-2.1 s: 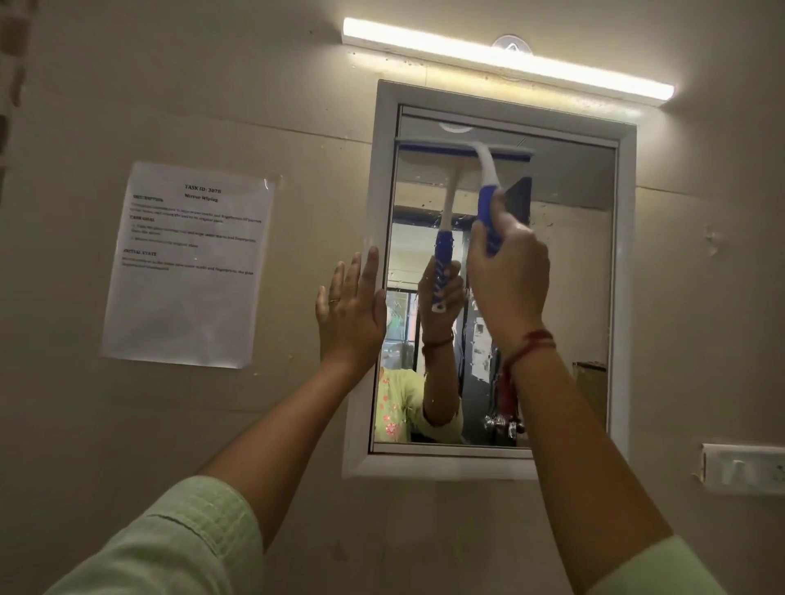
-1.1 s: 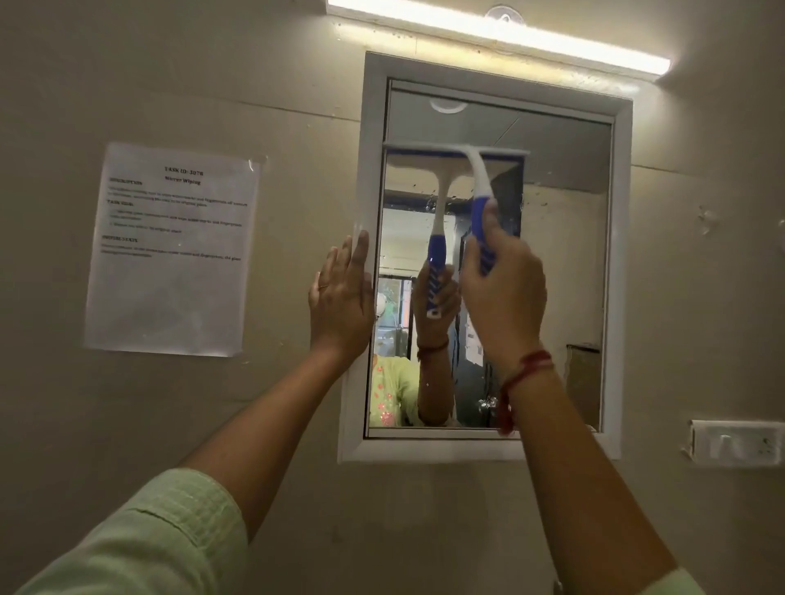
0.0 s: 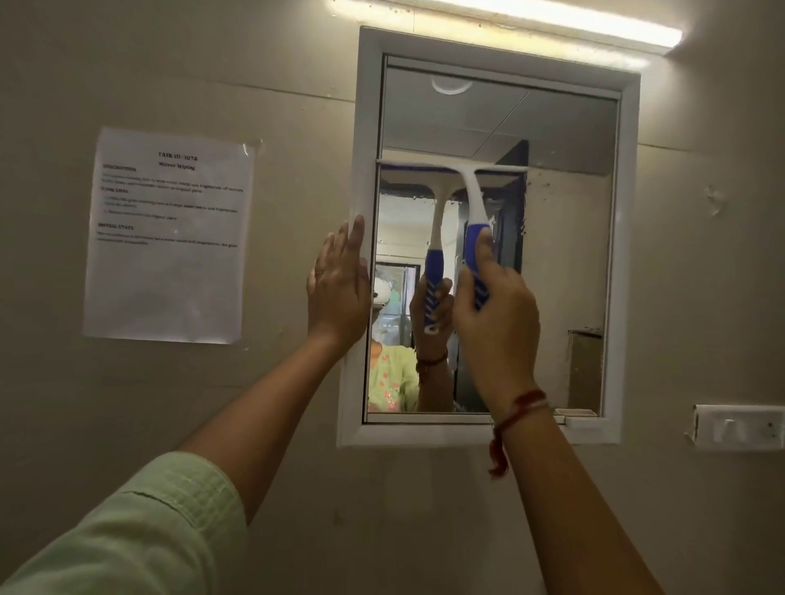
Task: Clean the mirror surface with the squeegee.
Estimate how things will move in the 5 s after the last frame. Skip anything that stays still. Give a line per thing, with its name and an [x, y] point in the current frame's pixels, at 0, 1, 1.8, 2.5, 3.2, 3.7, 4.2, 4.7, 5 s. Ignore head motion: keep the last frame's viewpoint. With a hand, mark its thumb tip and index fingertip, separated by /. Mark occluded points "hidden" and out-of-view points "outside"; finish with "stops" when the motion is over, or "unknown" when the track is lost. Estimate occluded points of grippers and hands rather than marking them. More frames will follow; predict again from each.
blue and white squeegee: [476, 217] [471, 260] [468, 314] [463, 346] [465, 383] [465, 420] [463, 449] [460, 480] [461, 496]
right hand: [463, 269]/[495, 222] [449, 311]/[490, 270] [441, 375]/[476, 334] [436, 410]/[465, 370] [445, 451]/[468, 404] [441, 496]/[471, 441] [436, 526]/[464, 468] [434, 560]/[442, 503] [451, 577]/[454, 529]

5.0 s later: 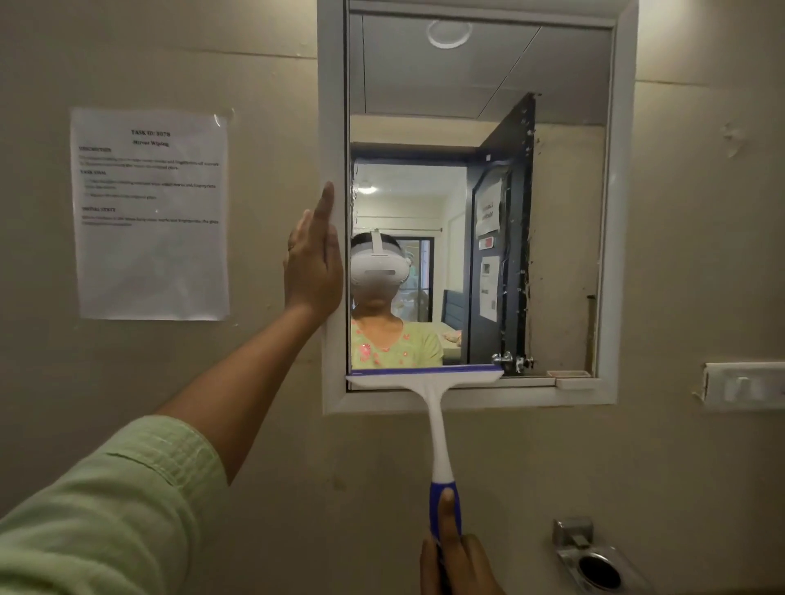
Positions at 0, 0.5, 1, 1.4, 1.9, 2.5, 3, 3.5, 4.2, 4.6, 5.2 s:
blue and white squeegee: [440, 458] [460, 433] [526, 93] [509, 64] [506, 122] [508, 140] [506, 166] [509, 215] [502, 209] [508, 243] [512, 279]
left hand: [330, 226]/[321, 187] [333, 228]/[323, 179] [340, 207]/[328, 156] [339, 208]/[327, 156] [339, 207]/[325, 157] [340, 208]/[326, 159] stops
right hand: [427, 533]/[433, 488] [462, 468]/[463, 454] [502, 151]/[530, 113] [489, 115]/[517, 84] [487, 175]/[509, 134] [492, 195]/[514, 150] [488, 219]/[512, 169] [491, 269]/[513, 226] [486, 268]/[517, 223] [486, 302]/[512, 259] [489, 339]/[522, 296]

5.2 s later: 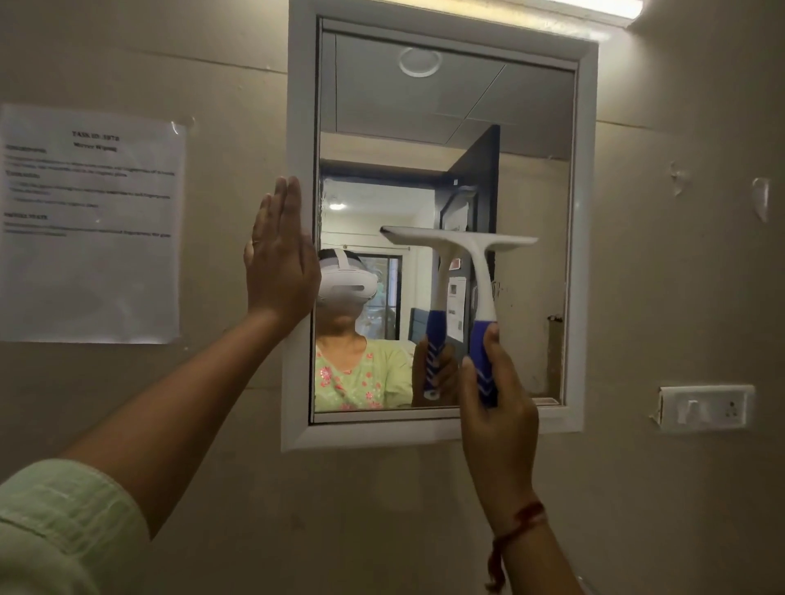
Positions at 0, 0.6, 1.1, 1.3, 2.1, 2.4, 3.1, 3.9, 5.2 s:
blue and white squeegee: [485, 308] [484, 357] [480, 368] [476, 441] [481, 395] [479, 474] [481, 508] [545, 135] [557, 167]
left hand: [302, 228]/[289, 181] [301, 231]/[287, 184] [301, 233]/[288, 187] [302, 235]/[289, 189] [302, 239]/[288, 195] stops
right hand: [462, 370]/[495, 326] [458, 425]/[495, 377] [459, 436]/[491, 388] [441, 516]/[479, 466] [457, 461]/[495, 419] [446, 551]/[484, 499] outside/[477, 537] [535, 186]/[558, 155] [544, 214]/[560, 184]

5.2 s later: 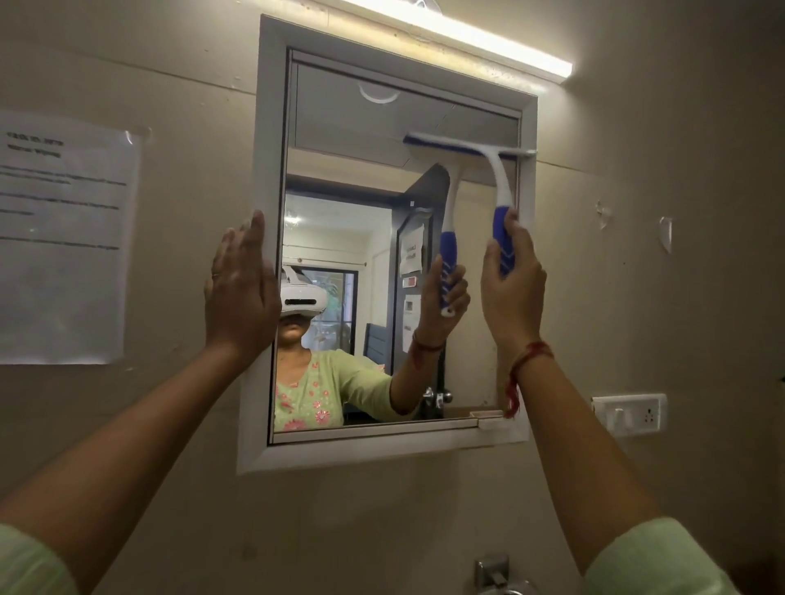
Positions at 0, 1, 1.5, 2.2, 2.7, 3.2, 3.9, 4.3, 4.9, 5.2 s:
blue and white squeegee: [504, 202] [504, 251] [504, 274] [488, 335] [489, 352] [489, 364] [488, 445] [489, 431] [486, 482] [487, 466]
right hand: [494, 243]/[507, 217] [492, 294]/[513, 262] [492, 317]/[512, 285] [472, 388]/[497, 350] [476, 409]/[501, 369] [476, 425]/[502, 383] [474, 514]/[494, 467] [474, 496]/[498, 454] [472, 548]/[493, 503] [472, 534]/[498, 490]

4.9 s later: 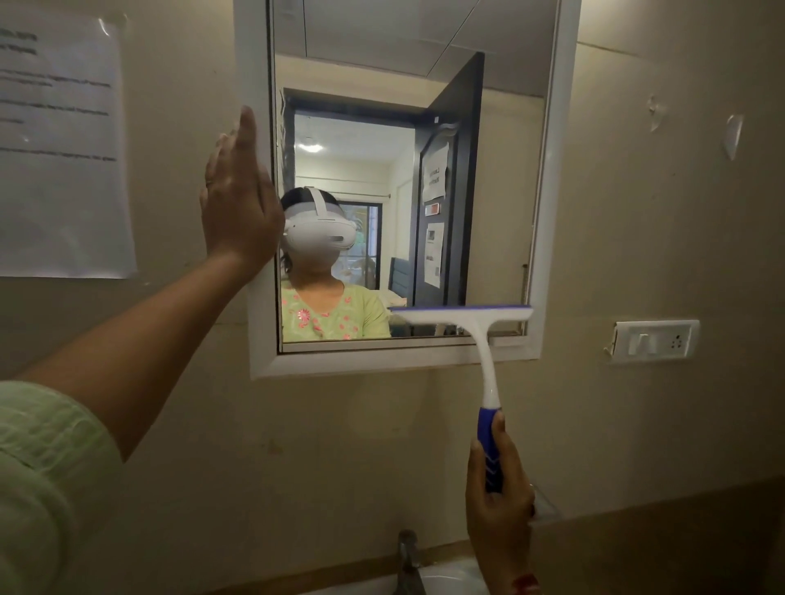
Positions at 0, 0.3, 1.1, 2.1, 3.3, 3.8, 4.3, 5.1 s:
blue and white squeegee: [491, 393] [492, 377] [492, 407] [394, 8] [375, 63] [380, 198] [377, 289] [376, 388]
right hand: [472, 449]/[496, 411] [474, 437]/[501, 399] [461, 466]/[490, 429] [381, 73]/[400, 40] [358, 126]/[384, 84] [360, 263]/[379, 223] [352, 357]/[377, 313] [343, 469]/[373, 414]

